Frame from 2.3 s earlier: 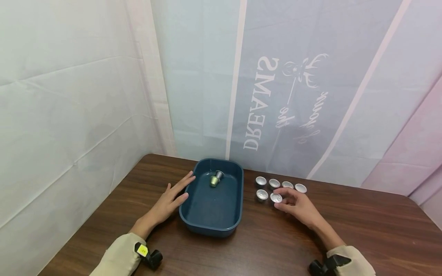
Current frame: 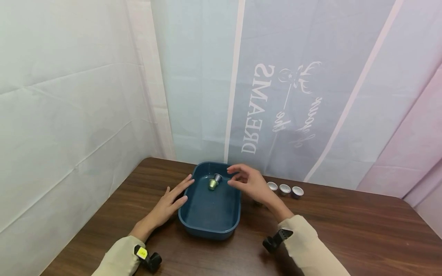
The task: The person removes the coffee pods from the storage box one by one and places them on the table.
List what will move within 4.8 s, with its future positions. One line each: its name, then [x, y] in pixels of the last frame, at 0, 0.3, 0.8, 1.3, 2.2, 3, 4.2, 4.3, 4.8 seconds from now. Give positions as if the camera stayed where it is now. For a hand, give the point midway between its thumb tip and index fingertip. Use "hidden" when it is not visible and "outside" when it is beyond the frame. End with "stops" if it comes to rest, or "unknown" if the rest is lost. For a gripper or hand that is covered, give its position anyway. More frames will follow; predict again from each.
green coffee pod with silver lid: [213, 184] [213, 184] [213, 184] [211, 183] [203, 185] [205, 195] stops
right hand: [231, 178] [221, 180] [215, 180] [213, 180] [205, 185] [203, 196] stops

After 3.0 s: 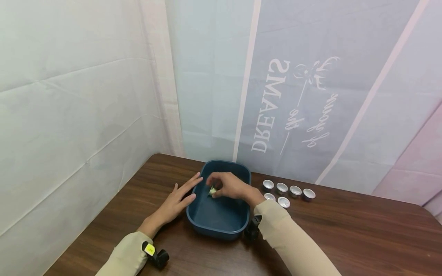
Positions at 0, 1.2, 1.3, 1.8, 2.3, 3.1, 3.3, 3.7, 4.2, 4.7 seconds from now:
green coffee pod with silver lid: [213, 191] [212, 195] [212, 196] [212, 194] [214, 187] [253, 184] [261, 185] [276, 185] [284, 187] [297, 190]
right hand: [211, 192] [212, 196] [212, 196] [212, 195] [216, 189] [258, 188] [267, 189] [281, 190] [292, 193] [303, 196]

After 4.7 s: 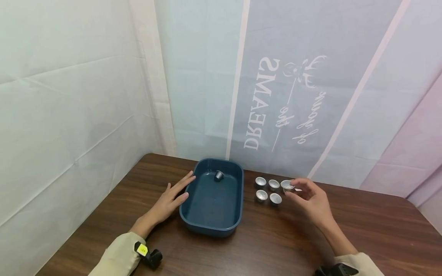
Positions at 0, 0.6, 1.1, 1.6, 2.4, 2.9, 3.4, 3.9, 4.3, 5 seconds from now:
green coffee pod with silver lid: [288, 186] [294, 193] [292, 198] [291, 200] [290, 201] stops
right hand: [294, 191] [300, 197] [298, 203] [296, 205] [294, 207] [294, 207] [294, 207] [295, 204] [279, 198] [244, 181]

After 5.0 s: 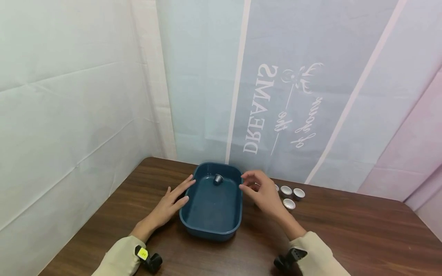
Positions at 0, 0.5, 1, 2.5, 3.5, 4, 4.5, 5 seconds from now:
dark blue-grey coffee pod with silver lid: [218, 179] [218, 179] [219, 180] [216, 182] [214, 193] [213, 192] [217, 188] [237, 174]
right hand: [244, 184] [228, 180] [220, 178] [217, 185] [214, 197] [214, 196] [217, 192] [239, 179]

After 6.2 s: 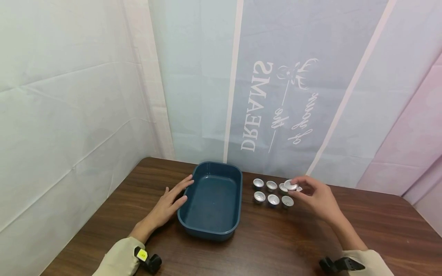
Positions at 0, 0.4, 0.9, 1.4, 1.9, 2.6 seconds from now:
dark blue-grey coffee pod with silver lid: [291, 186] [302, 189] [304, 198] [301, 203] stops
right hand: [295, 190] [306, 193] [308, 202] [305, 208] stops

